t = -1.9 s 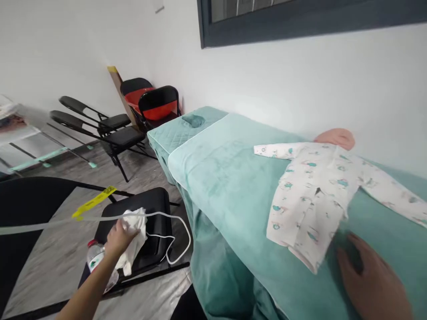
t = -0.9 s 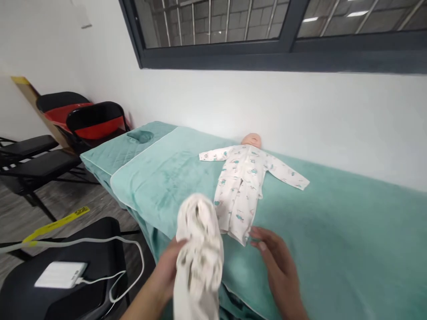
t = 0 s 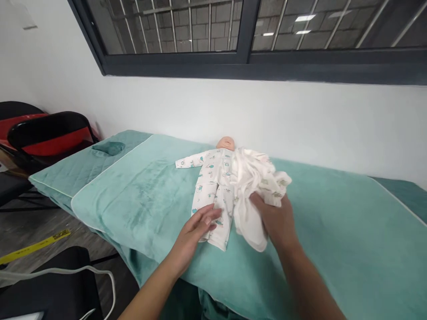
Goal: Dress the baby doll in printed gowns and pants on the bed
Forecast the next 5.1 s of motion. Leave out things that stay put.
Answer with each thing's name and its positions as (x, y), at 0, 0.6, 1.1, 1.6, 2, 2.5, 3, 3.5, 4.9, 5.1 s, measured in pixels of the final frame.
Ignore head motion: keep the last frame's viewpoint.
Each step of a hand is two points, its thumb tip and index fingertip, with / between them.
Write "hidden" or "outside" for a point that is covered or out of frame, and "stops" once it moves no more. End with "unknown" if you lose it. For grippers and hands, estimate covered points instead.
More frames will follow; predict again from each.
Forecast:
white baby gown with teal print: (216, 167) (216, 167) (224, 172) (225, 174) (225, 172) (222, 173) (220, 172) (221, 172) (223, 166) (223, 166)
cream baby gown with pale print: (257, 194) (289, 200) stops
left hand: (210, 216)/(214, 206) (202, 197)/(206, 200) (219, 154)/(225, 147) (218, 153)/(226, 148) (218, 153)/(226, 148) (217, 157)/(225, 156) (217, 157)/(225, 156) (217, 157)/(225, 157) (220, 169)/(221, 167) (221, 167)/(222, 167)
right hand: (252, 192)/(261, 183) (283, 211)/(298, 199) (226, 154)/(228, 152) (222, 152)/(227, 155) (228, 149)/(228, 153) (228, 156)/(231, 159) (224, 160)/(224, 162) (226, 159)/(227, 160) (227, 168)/(228, 173) (226, 166)/(226, 170)

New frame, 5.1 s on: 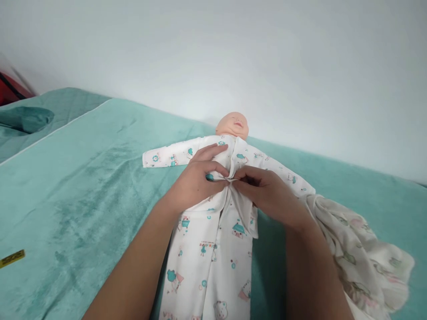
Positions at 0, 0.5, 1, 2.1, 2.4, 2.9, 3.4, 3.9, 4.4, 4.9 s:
white baby gown with teal print: (230, 176) (232, 175) (230, 175) (229, 171) (233, 174) (184, 162) (182, 165) (249, 178) (271, 189) (276, 197)
left hand: (226, 182)/(229, 182) (230, 184)/(232, 181) (225, 180)/(230, 182) (223, 167)/(224, 169) (198, 153)/(199, 154) (156, 164)/(155, 146) (151, 159)/(158, 143) (204, 146)/(202, 138) (183, 142)/(186, 143) (185, 142)/(187, 141)
right hand: (237, 183)/(237, 190) (237, 180)/(234, 184) (234, 177)/(237, 184) (238, 168)/(240, 173) (238, 167)/(243, 176) (239, 169)/(252, 180) (240, 168)/(252, 179) (241, 172)/(255, 182) (305, 190)/(310, 203) (303, 209)/(308, 210)

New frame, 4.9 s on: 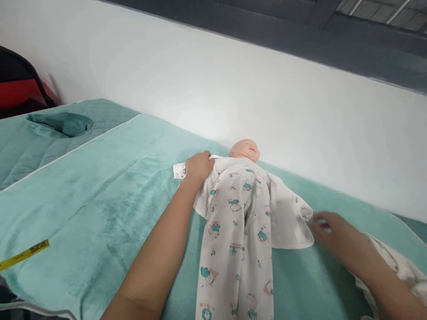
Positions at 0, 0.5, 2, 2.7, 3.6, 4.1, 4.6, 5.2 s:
baby doll: (240, 182) (240, 182) (252, 188) (245, 187) (240, 182) (237, 182) (234, 191) (239, 198)
white baby gown with teal print: (286, 212) (206, 191) (207, 194) (200, 194) (279, 220) stops
left hand: (210, 159)/(210, 158) (210, 159)/(210, 164) (200, 169)/(193, 148) (186, 164)/(184, 159) (275, 188)/(271, 183) (272, 188)/(270, 177) (258, 174)/(260, 167) (261, 182)/(258, 171)
right hand: (306, 223)/(310, 225) (218, 169)/(216, 169) (228, 167)/(225, 159) (269, 181)/(264, 174) (286, 190)/(285, 185) (292, 192)/(292, 185) unknown

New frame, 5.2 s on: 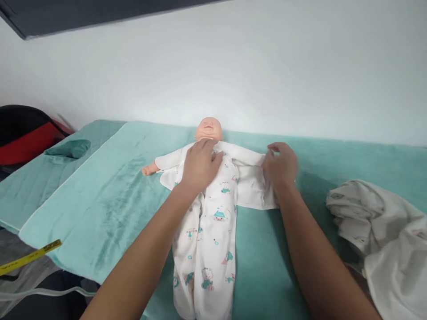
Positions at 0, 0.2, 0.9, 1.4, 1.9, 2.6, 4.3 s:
white baby gown with teal print: (252, 187) (263, 191) stops
white baby pants with teal print: (207, 238) (204, 233) (202, 248) (200, 259) (197, 278) (200, 297) hidden
left hand: (221, 154)/(220, 144) (203, 162)/(196, 151) (205, 176)/(198, 179) (193, 221)/(185, 209) (184, 253)/(180, 234) outside/(197, 273) outside/(61, 281)
right hand: (267, 154)/(264, 149) (230, 160)/(230, 154) (229, 175)/(237, 181) (220, 222)/(231, 218) (217, 257)/(229, 250) outside/(217, 281) unknown

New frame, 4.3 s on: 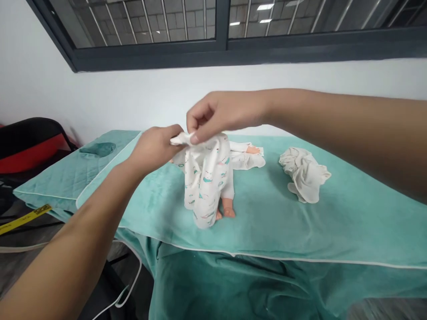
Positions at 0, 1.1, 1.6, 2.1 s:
baby doll: (227, 182) (215, 153) (187, 134) (169, 145)
white baby pants with teal print: (206, 178) (184, 166) stops
left hand: (189, 153)/(186, 150) (211, 154)/(212, 157) (176, 129)/(185, 138) (155, 145)/(157, 147)
right hand: (191, 141)/(199, 138) (210, 135)/(218, 135) (191, 116)/(195, 123) (186, 129)/(192, 135)

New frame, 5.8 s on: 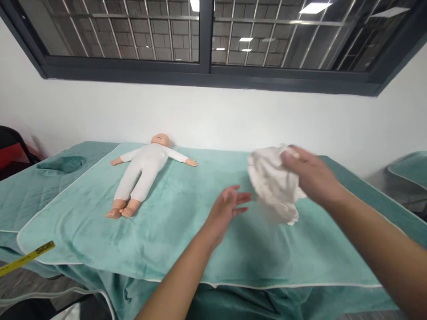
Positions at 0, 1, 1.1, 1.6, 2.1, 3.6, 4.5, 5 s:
cream baby gown with pale print: (275, 182) (218, 208) (221, 207) (213, 208) (209, 220) (214, 191) stops
cream baby pants with pale print: hidden (254, 191) (254, 190) (280, 188) (290, 196) stops
left hand: (235, 190)/(242, 188) (193, 191)/(192, 189) (206, 196)/(203, 189) (186, 191)/(191, 190) (197, 197)/(203, 175) (161, 174)/(157, 165) (200, 181)/(198, 169) (201, 180)/(198, 174)
right hand: (280, 153)/(272, 160) (262, 194)/(263, 187) (258, 199)/(263, 184) (287, 192)/(290, 183) (218, 179)/(215, 181) (273, 167)/(266, 169) (219, 180)/(223, 169) (219, 179)/(221, 172)

